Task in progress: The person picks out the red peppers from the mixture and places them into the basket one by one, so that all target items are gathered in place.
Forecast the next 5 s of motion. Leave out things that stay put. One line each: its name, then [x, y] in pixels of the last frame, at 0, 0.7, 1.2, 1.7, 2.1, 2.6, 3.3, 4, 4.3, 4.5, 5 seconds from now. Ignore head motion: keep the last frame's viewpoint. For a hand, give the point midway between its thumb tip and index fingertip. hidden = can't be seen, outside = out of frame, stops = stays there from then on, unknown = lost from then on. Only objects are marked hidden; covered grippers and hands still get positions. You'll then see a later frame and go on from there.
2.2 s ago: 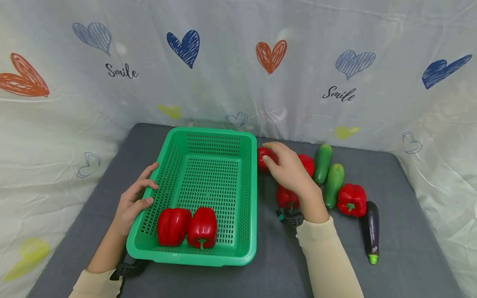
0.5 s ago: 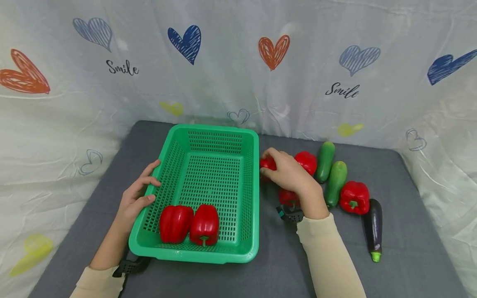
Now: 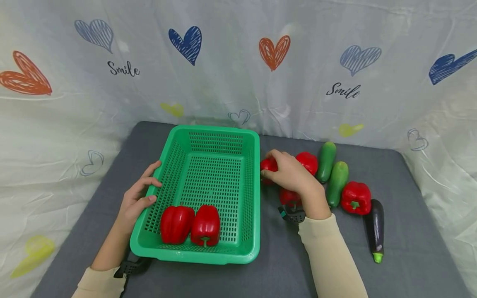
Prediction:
red bell pepper: [271, 169] [271, 167] [274, 158] [277, 154] [274, 153] [264, 146] [247, 145] [224, 147] [218, 151] [213, 153] [200, 158]
right hand: [262, 165] [263, 163] [270, 153] [274, 149] [271, 148] [260, 142] [242, 142] [221, 144] [215, 147] [211, 149] [196, 155]

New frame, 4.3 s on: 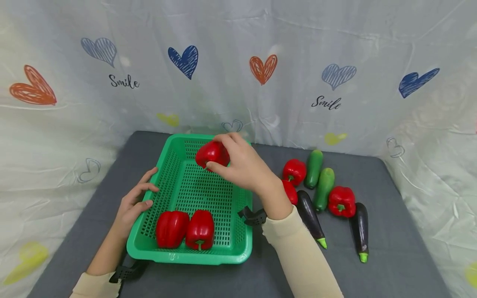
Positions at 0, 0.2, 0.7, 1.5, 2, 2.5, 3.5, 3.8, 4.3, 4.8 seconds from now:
red bell pepper: [212, 156] [208, 157] [196, 162] [185, 176] [180, 185] [178, 194] [179, 190] [180, 195] stops
right hand: [210, 153] [206, 154] [193, 160] [181, 177] [176, 184] [173, 192] [174, 189] [174, 195] [176, 194] [180, 186]

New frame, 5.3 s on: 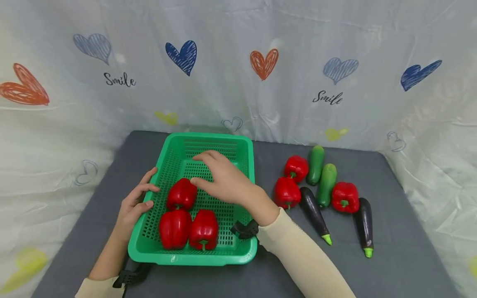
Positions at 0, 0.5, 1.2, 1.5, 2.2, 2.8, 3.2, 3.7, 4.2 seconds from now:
right hand: [191, 170] [219, 164] [268, 176] [272, 180] [280, 191] stops

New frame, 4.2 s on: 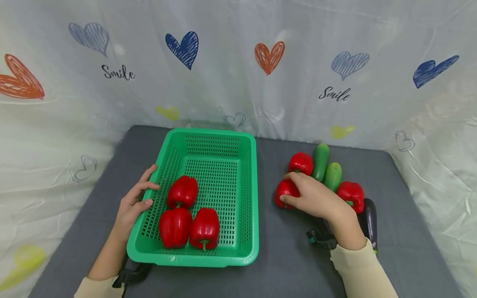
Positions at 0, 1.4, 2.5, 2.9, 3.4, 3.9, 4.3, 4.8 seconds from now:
red bell pepper: [286, 194] [289, 196] [279, 181] [279, 180] [275, 177] [271, 173] [268, 171] [260, 169]
right hand: [281, 191] [282, 193] [275, 178] [274, 177] [269, 173] [265, 170] [260, 168] [253, 168]

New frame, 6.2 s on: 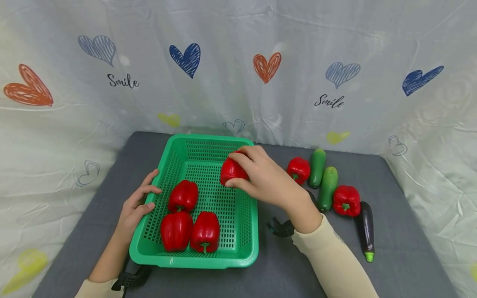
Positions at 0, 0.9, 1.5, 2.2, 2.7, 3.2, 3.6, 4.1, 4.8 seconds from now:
red bell pepper: [235, 171] [222, 173] [212, 176] [209, 180] [208, 187] [209, 193] stops
right hand: [226, 174] [213, 173] [204, 174] [199, 177] [199, 184] [199, 192] [199, 194] stops

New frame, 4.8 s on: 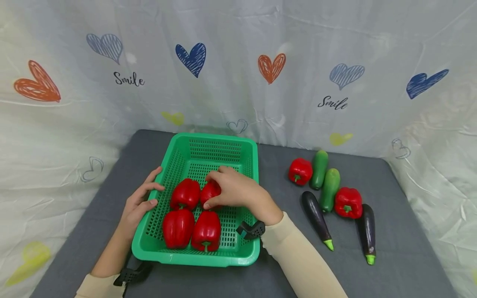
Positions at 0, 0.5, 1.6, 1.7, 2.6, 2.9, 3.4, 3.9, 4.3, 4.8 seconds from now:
right hand: [203, 194] [202, 193] [203, 191] [203, 191] [203, 187] [202, 181] [206, 176] [221, 168] [229, 163] [256, 151]

